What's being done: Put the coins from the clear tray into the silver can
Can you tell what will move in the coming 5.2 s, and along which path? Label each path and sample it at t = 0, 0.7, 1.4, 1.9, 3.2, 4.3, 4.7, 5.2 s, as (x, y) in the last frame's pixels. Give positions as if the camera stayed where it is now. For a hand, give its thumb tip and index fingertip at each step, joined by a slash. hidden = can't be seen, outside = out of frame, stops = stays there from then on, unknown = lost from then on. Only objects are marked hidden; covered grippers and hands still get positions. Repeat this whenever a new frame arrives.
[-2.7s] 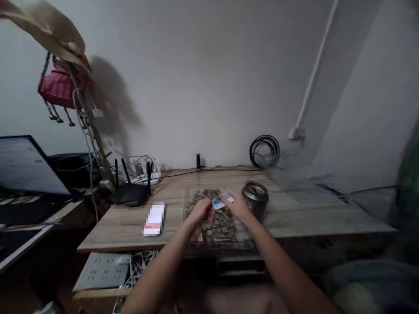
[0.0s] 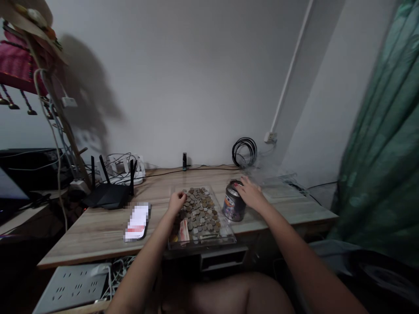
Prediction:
silver can: (234, 201) (223, 188) stops
red banknote: (183, 230) (183, 230) (191, 215) (191, 193) (225, 170) stops
left hand: (185, 196)/(186, 199) (186, 199)/(187, 201) (183, 192)/(185, 197) (191, 195)/(192, 201) (205, 221)/(204, 206) unknown
right hand: (237, 185)/(235, 185) (222, 185)/(227, 178) (189, 211)/(191, 211) unknown

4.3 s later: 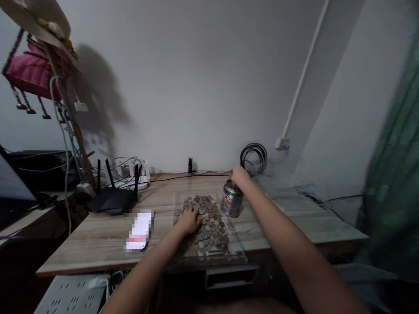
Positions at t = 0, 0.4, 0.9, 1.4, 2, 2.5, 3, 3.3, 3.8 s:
red banknote: (233, 181) (234, 180) (235, 181) (239, 174) (238, 179) (235, 180) (230, 177) hidden hidden
right hand: (236, 183)/(233, 179) (236, 182)/(235, 178) (238, 185)/(237, 182) (240, 175)/(239, 173) (240, 176)/(240, 174) (241, 183)/(241, 184) (232, 178)/(232, 175) (234, 183)/(233, 185) (229, 191)/(225, 188)

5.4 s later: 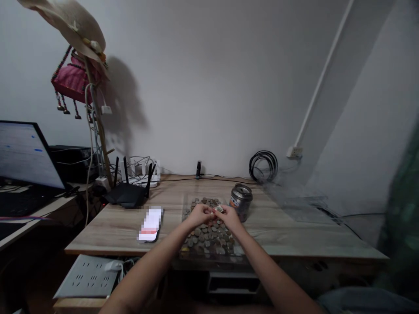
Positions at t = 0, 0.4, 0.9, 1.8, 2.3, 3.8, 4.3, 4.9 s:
folded pale banknote: (218, 209) (246, 184) hidden hidden hidden hidden hidden hidden
left hand: (218, 214)/(215, 216) (211, 203)/(208, 208) (206, 206)/(205, 209) (202, 204)/(203, 209) (197, 203)/(198, 206) (202, 217)/(204, 213) unknown
right hand: (213, 210)/(214, 210) (238, 187)/(239, 185) (239, 186)/(242, 187) (239, 194)/(244, 184) (208, 217)/(209, 204) (211, 208)/(209, 213) (239, 187)/(241, 188) (239, 191)/(237, 192)

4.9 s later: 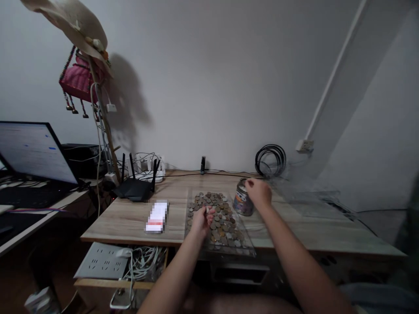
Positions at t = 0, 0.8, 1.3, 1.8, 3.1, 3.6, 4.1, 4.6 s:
left hand: (205, 206)/(210, 206) (210, 206)/(216, 208) (215, 213)/(218, 212) (214, 228)/(212, 226) (211, 212)/(217, 215) (212, 212)/(220, 219) (212, 215)/(215, 213) (208, 212)/(216, 212)
right hand: (243, 186)/(242, 187) (238, 189)/(234, 189) (249, 182)/(252, 180) (236, 247)/(224, 233) (248, 183)/(252, 185) (216, 217)/(217, 217) (251, 185)/(250, 183) (211, 222)/(210, 220)

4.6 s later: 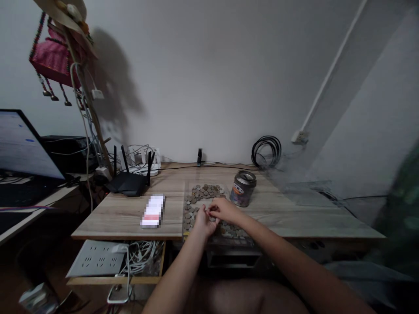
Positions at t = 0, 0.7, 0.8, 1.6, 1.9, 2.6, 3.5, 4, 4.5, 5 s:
handful of mixed coins: hidden hidden hidden hidden hidden hidden hidden hidden (205, 205) (208, 213)
left hand: (206, 205)/(214, 204) (206, 204)/(216, 205) (205, 204)/(216, 205) (209, 206)/(216, 205) (206, 201)/(217, 204) (215, 213)/(218, 214) (209, 221)/(207, 219) (209, 221)/(208, 221) (203, 199)/(208, 197) (209, 204)/(211, 201)
right hand: (209, 214)/(208, 213) (245, 174)/(248, 175) (243, 172)/(246, 173) (251, 174)/(252, 175) (224, 194)/(224, 195) (248, 171)/(246, 171) (198, 196)/(202, 186) (199, 196)/(203, 194) (202, 184)/(198, 196) (207, 209)/(205, 207)

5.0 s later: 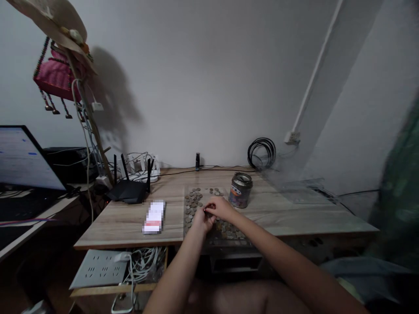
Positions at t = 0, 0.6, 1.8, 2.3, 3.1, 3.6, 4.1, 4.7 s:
left hand: (209, 207)/(210, 204) (214, 208)/(217, 209) (216, 202)/(217, 210) (218, 205)/(220, 211) (219, 207)/(223, 212) (217, 207)/(221, 210) (216, 203)/(220, 213) (217, 210)/(222, 210)
right hand: (207, 212)/(205, 211) (245, 175)/(243, 175) (212, 206)/(211, 207) (238, 175)/(240, 174) (246, 174)/(244, 174) (227, 185)/(225, 187) (238, 173)/(240, 174) (243, 174)/(244, 175)

